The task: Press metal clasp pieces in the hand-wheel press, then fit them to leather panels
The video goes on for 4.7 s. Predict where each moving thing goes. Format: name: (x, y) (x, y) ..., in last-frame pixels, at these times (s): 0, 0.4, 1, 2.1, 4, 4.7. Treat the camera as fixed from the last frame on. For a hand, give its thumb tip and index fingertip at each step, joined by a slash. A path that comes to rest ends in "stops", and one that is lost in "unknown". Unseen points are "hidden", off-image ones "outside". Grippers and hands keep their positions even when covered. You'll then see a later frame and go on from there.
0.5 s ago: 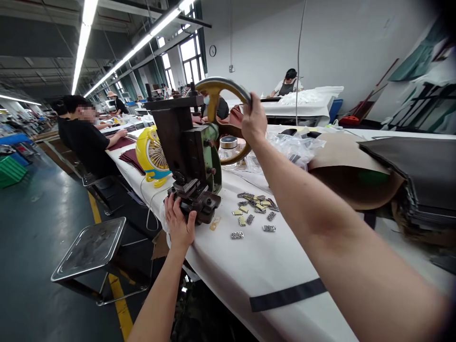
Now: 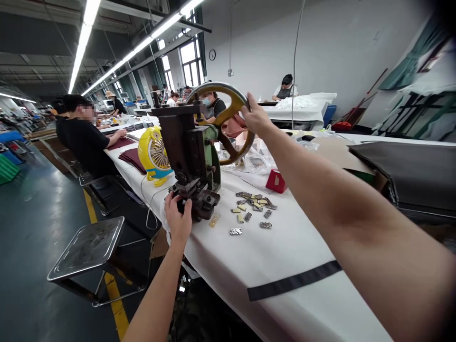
left hand: (188, 200)/(182, 195) (186, 192)/(187, 195) (194, 242)/(190, 231) (186, 200)/(189, 194) (185, 189)/(189, 193) (167, 230)/(168, 229)

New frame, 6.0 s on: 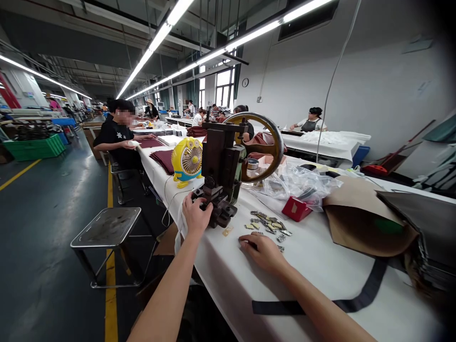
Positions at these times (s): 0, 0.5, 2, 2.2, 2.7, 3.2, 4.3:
left hand: (208, 204)/(205, 201) (202, 204)/(202, 204) (203, 209)/(208, 205) (199, 208)/(204, 205) (206, 207)/(211, 204) (206, 202)/(203, 202) (315, 253)/(285, 221)
right hand: (244, 242)/(239, 240) (244, 242)/(239, 240) (244, 242)/(239, 241) (244, 243)/(239, 240) (245, 243)/(239, 241) (245, 242)/(239, 241) (265, 224)/(261, 222)

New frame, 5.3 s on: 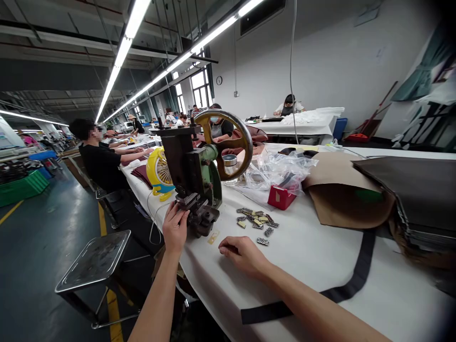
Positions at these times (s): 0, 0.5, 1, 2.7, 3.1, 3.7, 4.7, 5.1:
left hand: (187, 213)/(189, 209) (188, 212)/(185, 210) (187, 213)/(186, 211) (188, 213)/(192, 210) (186, 213)/(190, 209) (184, 208)/(186, 209) (187, 237)/(191, 234) (185, 211)/(187, 209)
right hand: (224, 249)/(220, 252) (224, 250)/(219, 252) (224, 250)/(219, 251) (192, 209)/(193, 204) unknown

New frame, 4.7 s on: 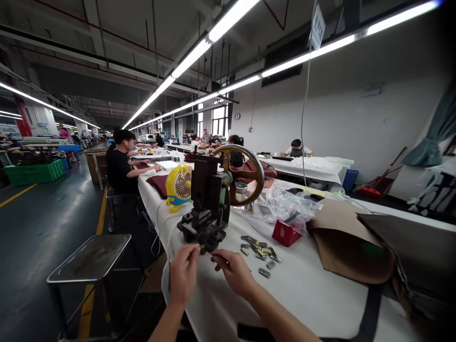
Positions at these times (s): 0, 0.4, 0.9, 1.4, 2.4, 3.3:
left hand: (198, 248)/(200, 247) (197, 225)/(198, 223) (200, 231)/(202, 222) (205, 231)/(204, 221) (201, 236)/(201, 221) (200, 235)/(201, 221)
right hand: (214, 259)/(209, 258) (214, 273)/(205, 273) (211, 273)/(205, 272) stops

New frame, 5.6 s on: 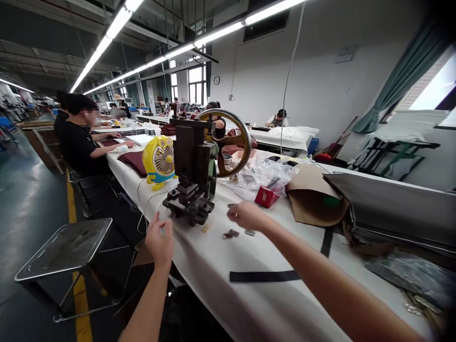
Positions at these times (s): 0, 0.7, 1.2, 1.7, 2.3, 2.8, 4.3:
small metal clasp piece: hidden (220, 235) (181, 195) hidden hidden hidden hidden
left hand: (167, 221)/(169, 224) (218, 233)/(220, 231) (187, 201)/(188, 199) (192, 210)/(188, 196) (190, 210)/(182, 199) (188, 205)/(181, 199) (188, 211)/(189, 204)

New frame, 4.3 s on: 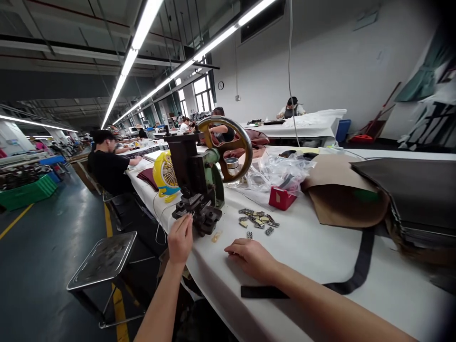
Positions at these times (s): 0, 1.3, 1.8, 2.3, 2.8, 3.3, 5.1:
left hand: (192, 223)/(194, 216) (195, 220)/(187, 210) (195, 220)/(188, 210) (191, 210)/(192, 212) (169, 239)/(172, 243) (191, 213)/(190, 211) (271, 241)/(267, 223)
right hand: (232, 255)/(223, 252) (225, 178)/(223, 168) unknown

